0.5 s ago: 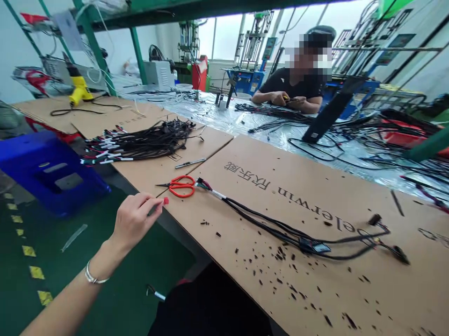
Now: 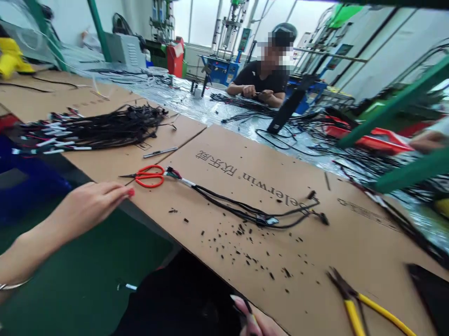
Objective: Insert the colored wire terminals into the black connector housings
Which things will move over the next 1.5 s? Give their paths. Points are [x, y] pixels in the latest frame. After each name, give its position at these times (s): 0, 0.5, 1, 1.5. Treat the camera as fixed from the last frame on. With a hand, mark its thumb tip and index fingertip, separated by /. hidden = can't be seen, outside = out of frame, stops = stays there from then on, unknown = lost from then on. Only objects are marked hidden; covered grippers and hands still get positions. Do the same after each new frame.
left hand: [127, 201]/[133, 193] [241, 312]/[237, 325] [243, 302]/[232, 313] [249, 307]/[224, 310]

